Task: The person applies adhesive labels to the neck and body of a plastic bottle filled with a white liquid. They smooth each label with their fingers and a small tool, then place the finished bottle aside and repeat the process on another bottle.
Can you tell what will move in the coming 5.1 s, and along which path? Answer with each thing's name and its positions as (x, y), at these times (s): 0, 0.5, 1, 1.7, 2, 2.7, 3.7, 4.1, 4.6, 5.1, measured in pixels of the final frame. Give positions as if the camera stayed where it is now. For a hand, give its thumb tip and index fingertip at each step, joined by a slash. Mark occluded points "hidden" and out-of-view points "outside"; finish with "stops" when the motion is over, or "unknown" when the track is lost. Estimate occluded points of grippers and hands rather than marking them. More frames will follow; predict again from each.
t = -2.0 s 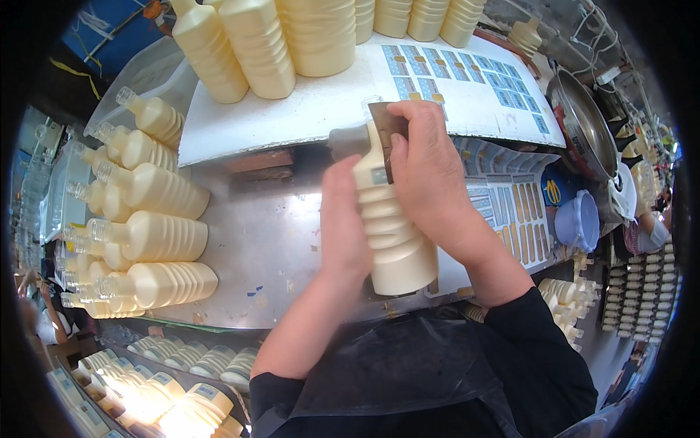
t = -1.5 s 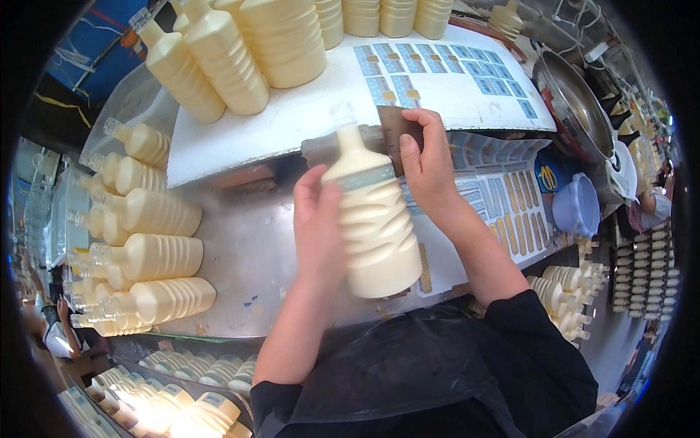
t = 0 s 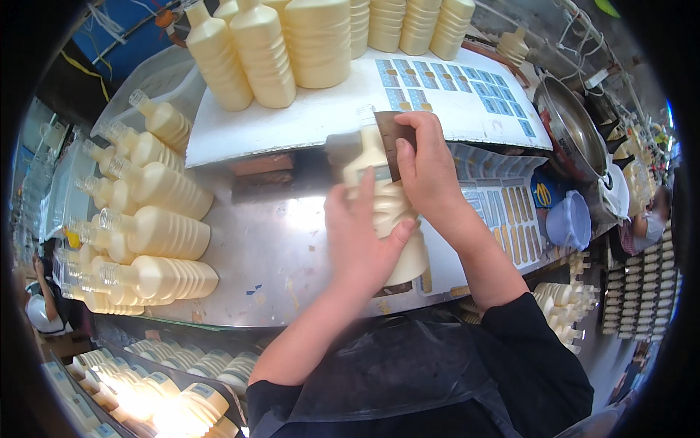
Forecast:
cream ribbed plastic bottle: (385, 206) (382, 202) (376, 205) (377, 208) (373, 209) (369, 206) (376, 207) stops
brown flat scraper: (393, 138) (407, 139) (447, 176) hidden hidden hidden hidden hidden (427, 292) (427, 295)
blue rectangular barcode label: (526, 127) (526, 127) (526, 127) (526, 127) (526, 127) (526, 128) (398, 262) (390, 259) stops
left hand: (400, 224)/(356, 171) (391, 225)/(337, 171) (389, 247)/(334, 207) (383, 251)/(330, 205) (374, 250)/(328, 207) (363, 254)/(329, 213) (363, 260)/(339, 223) (375, 251)/(337, 222) (382, 254)/(337, 225) (379, 258)/(337, 225)
right hand: (402, 143)/(403, 118) (415, 143)/(417, 123) (451, 144)/(443, 138) (448, 258)/(444, 245) (445, 255)/(441, 240) (525, 143)/(523, 130) (418, 267)/(415, 262) (421, 272)/(407, 263) (399, 259)/(409, 217) (396, 266)/(409, 218)

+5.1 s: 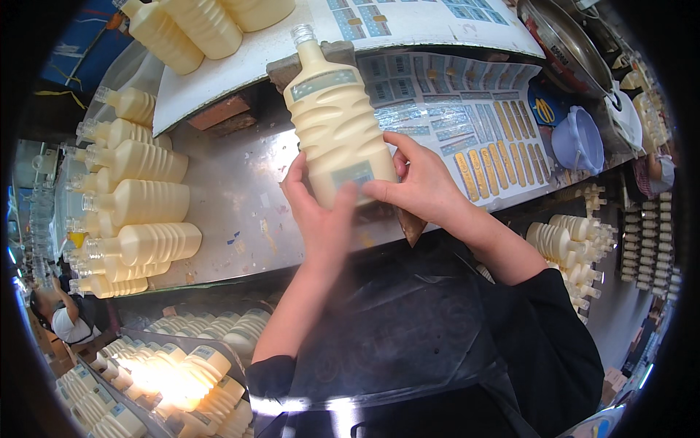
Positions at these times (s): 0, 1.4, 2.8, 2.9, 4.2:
left hand: (350, 184)/(302, 156) (338, 183)/(303, 155) (337, 175)/(304, 154) (336, 175)/(303, 154) (361, 188)/(302, 155)
right hand: (367, 190)/(382, 137) (370, 183)/(377, 147) (369, 182)/(376, 145) (370, 182)/(377, 144) (368, 174)/(382, 132)

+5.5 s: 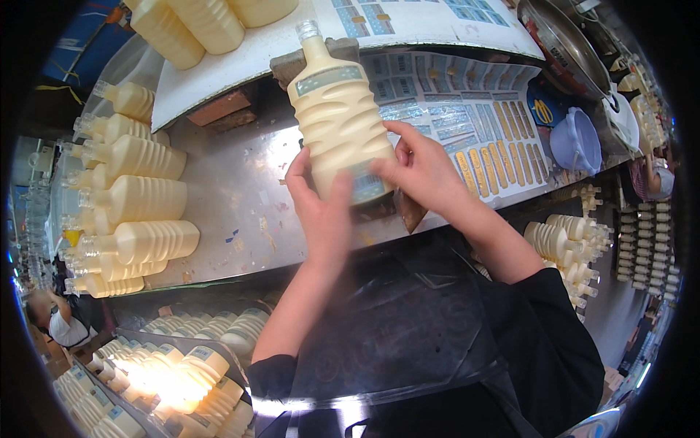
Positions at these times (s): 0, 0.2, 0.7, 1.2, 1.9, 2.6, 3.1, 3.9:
brown flat scraper: (411, 210) (402, 136) (398, 144) (394, 154) (397, 149) (400, 144) (358, 174) (352, 167)
left hand: (346, 175)/(306, 151) (361, 187)/(306, 153) (297, 180)/(299, 152) (344, 168)/(303, 148) (307, 167)/(306, 149) (340, 173)/(301, 152) (307, 176)/(307, 150) (343, 182)/(298, 154)
right hand: (375, 161)/(383, 128) (406, 125)/(400, 109) (370, 236)/(362, 234) (397, 161)/(397, 133) (367, 242)/(361, 235) (399, 146)/(408, 125) (369, 174)/(372, 156) (365, 172)/(368, 155)

